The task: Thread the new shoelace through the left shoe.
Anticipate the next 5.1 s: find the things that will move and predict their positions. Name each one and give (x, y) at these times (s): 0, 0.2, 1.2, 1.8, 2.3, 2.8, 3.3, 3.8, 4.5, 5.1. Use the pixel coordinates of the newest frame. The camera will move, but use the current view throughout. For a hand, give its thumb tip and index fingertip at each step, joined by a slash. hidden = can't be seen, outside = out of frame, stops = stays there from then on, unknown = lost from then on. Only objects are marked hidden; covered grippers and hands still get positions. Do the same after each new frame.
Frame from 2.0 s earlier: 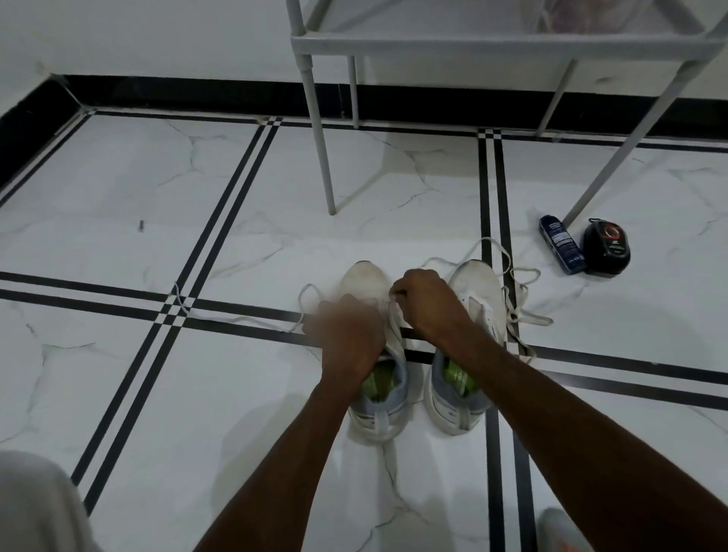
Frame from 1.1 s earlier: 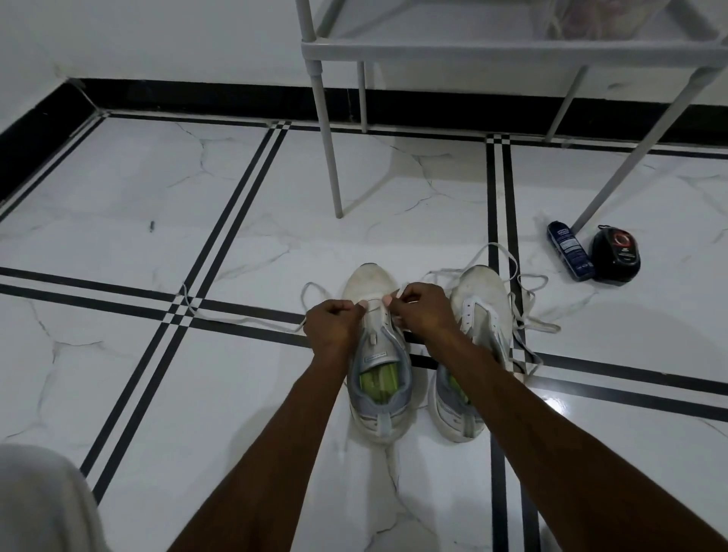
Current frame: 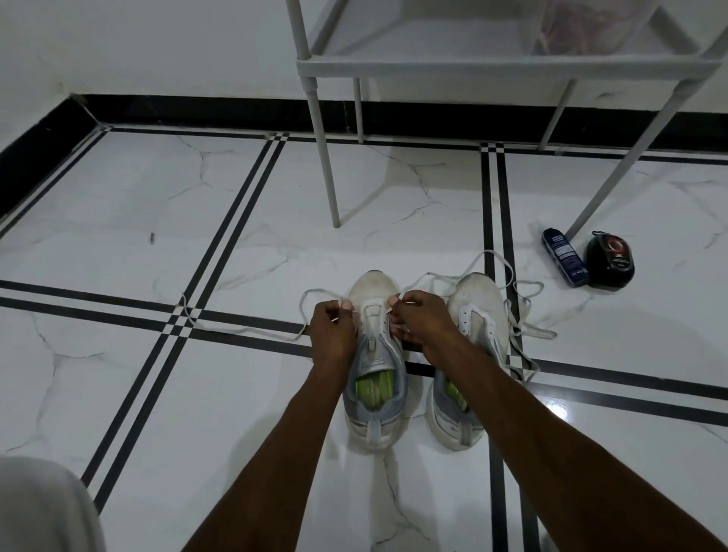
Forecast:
white shoelace: (372, 302) (374, 295) (357, 116) outside outside outside (361, 222) (360, 280) (359, 289) (353, 283)
left hand: (345, 301)/(346, 308) (351, 284)/(364, 295) outside outside unknown
right hand: (390, 298)/(392, 308) (392, 280)/(383, 291) outside outside unknown

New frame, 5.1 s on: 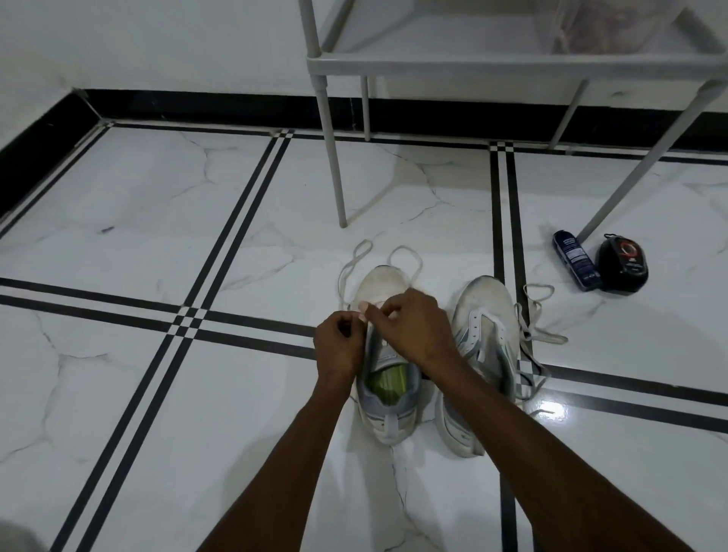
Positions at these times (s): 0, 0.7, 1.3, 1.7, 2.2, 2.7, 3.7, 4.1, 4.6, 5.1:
white shoelace: (362, 287) (370, 309) (357, 313) (362, 313) (362, 320) (331, 310) (324, 316) (327, 313) (337, 303) (357, 313)
white sneaker with green insole: (387, 355) (390, 350) (394, 350) (393, 352) (390, 356) (388, 356) (388, 356) (388, 356) (388, 356) (371, 358)
left hand: (360, 315)/(363, 321) (377, 314)/(367, 320) (304, 317)/(301, 320) (377, 316)/(367, 319) (359, 314)/(345, 316) (302, 281)/(309, 298) (306, 278)/(311, 305) (315, 275)/(319, 300) (302, 262)/(295, 275) (355, 305)/(355, 308)
right hand: (365, 304)/(380, 324) (381, 321)/(382, 332) (388, 324)/(387, 327) (387, 324)/(385, 324) (380, 328)/(381, 322) (370, 282)/(363, 289) (330, 294)/(320, 286) (334, 287)/(329, 297) (361, 287)/(362, 261) (376, 330)/(392, 330)

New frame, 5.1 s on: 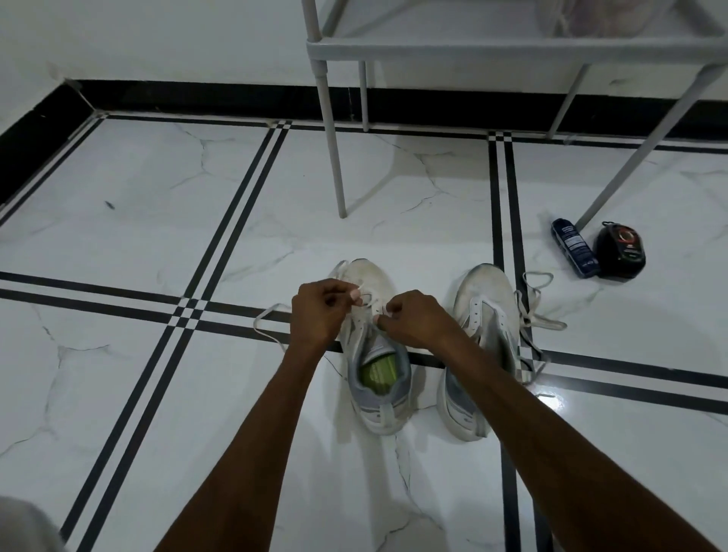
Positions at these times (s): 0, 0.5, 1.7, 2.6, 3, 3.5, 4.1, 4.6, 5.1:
white shoelace: (359, 300) (351, 306) (320, 291) (317, 295) (314, 295) (314, 296) (313, 298) (311, 299) (331, 298)
white sneaker with green insole: (373, 345) (365, 355) (358, 346) (355, 353) (355, 354) (355, 354) (353, 353) stops
left hand: (357, 292)/(357, 296) (355, 302)/(356, 306) (361, 305)/(363, 309) (354, 311)/(354, 315) (353, 314)/(354, 318) (352, 317)/(354, 319) (353, 309)/(353, 315) (352, 313)/(354, 317) (359, 306)/(356, 328)
right hand: (378, 317)/(393, 318) (355, 343)/(368, 332) (376, 308)/(371, 305) (373, 313)/(366, 311) (376, 316)/(369, 313) (376, 315)/(368, 312) (365, 314)/(362, 311) (365, 306)/(363, 322) (366, 314)/(364, 322)

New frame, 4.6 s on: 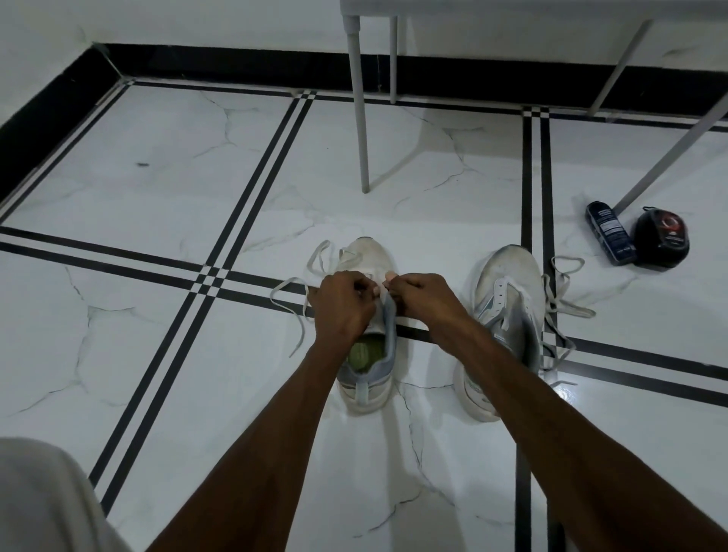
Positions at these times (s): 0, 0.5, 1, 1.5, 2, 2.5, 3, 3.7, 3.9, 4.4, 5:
white shoelace: (332, 270) (351, 270) (374, 275) (389, 272) (391, 279) (396, 278) (402, 262) (392, 257) (380, 251) (375, 271) (351, 272)
left hand: (372, 287)/(374, 291) (381, 279)/(376, 302) (378, 283)/(377, 303) (374, 285)/(374, 306) (376, 284)/(377, 304) (388, 285)/(379, 273) (420, 274)/(407, 248) (407, 272)/(400, 240) (352, 237)/(352, 235) (375, 256)/(379, 252) (372, 301)/(369, 298)
right hand: (386, 280)/(383, 296) (387, 289)/(384, 297) (391, 277)/(389, 273) (398, 282)/(398, 271) (399, 283)/(398, 281) (407, 277)/(413, 288) (415, 247)/(422, 258) (408, 245)/(415, 253) (409, 249)/(418, 255) (386, 260)/(386, 263) (377, 273)/(381, 272)

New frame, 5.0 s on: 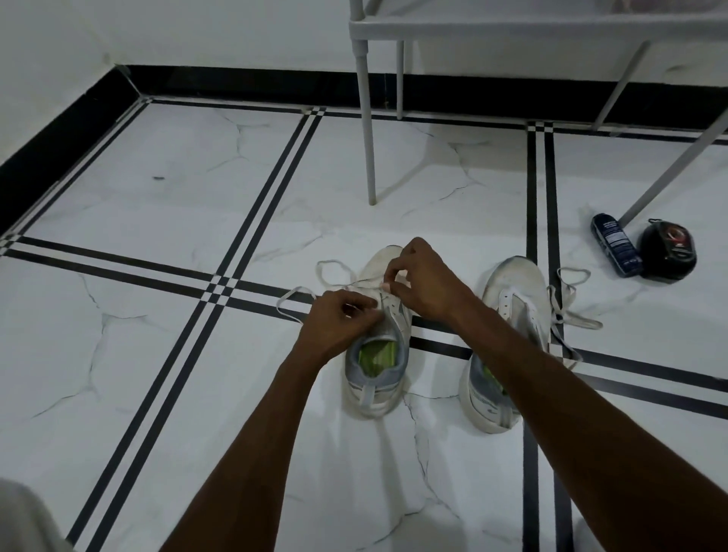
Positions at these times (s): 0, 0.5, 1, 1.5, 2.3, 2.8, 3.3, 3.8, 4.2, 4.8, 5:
white sneaker with green insole: (379, 331) (380, 320) (382, 319) (383, 320) (385, 317) stops
left hand: (379, 312)/(377, 309) (354, 291)/(361, 307) (354, 291)/(369, 298) (364, 295)/(367, 294) (377, 292)/(370, 291) (376, 293)/(371, 294) (368, 296)/(364, 300) (359, 300)/(346, 291) (352, 269)/(356, 292) (336, 255)/(334, 286) (333, 256)/(331, 285)
right hand: (384, 285)/(388, 283) (389, 288)/(387, 286) (384, 289)/(384, 286) (381, 281)/(387, 288) (386, 297)/(388, 303) (393, 301)/(393, 304) (393, 304)/(398, 312) (393, 299)/(388, 303) (376, 267)/(370, 257) (377, 259)/(363, 262) (362, 256)/(358, 234)

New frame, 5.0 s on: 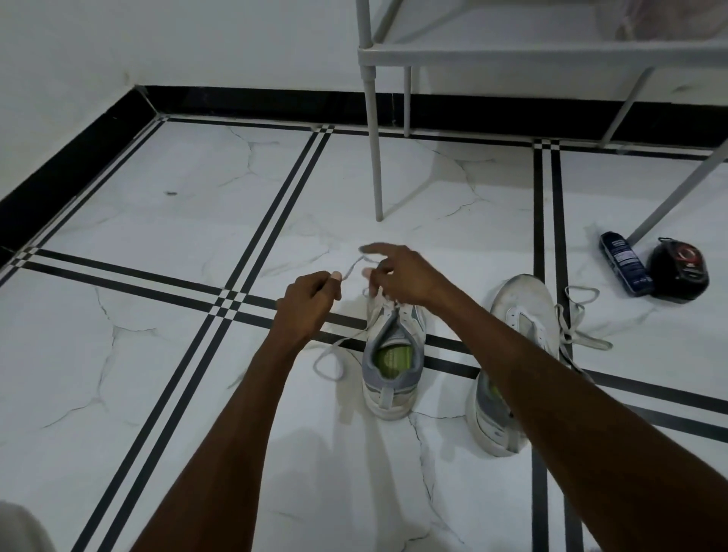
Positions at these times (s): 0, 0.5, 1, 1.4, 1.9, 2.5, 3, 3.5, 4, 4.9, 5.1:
white shoelace: (355, 290) (354, 296) (354, 296) (359, 299) (395, 295) (395, 296) (397, 292) stops
left hand: (338, 272)/(337, 302) (346, 269)/(347, 297) (346, 265)/(342, 280) (354, 271)/(351, 271) (389, 293)/(391, 293) (397, 310)/(399, 308) (400, 306)/(401, 306) (398, 310)/(392, 333) (399, 311)/(394, 326) (384, 295)/(381, 291) (411, 293)/(406, 273)
right hand: (368, 272)/(364, 250) (362, 282)/(351, 293) (359, 276)/(351, 288) (362, 287)/(353, 293) (396, 318)/(407, 319) (431, 311)/(415, 307) (411, 299)/(409, 306) (524, 249)/(514, 245) (503, 253)/(496, 245) (425, 293)/(427, 302) (431, 281)/(433, 289)

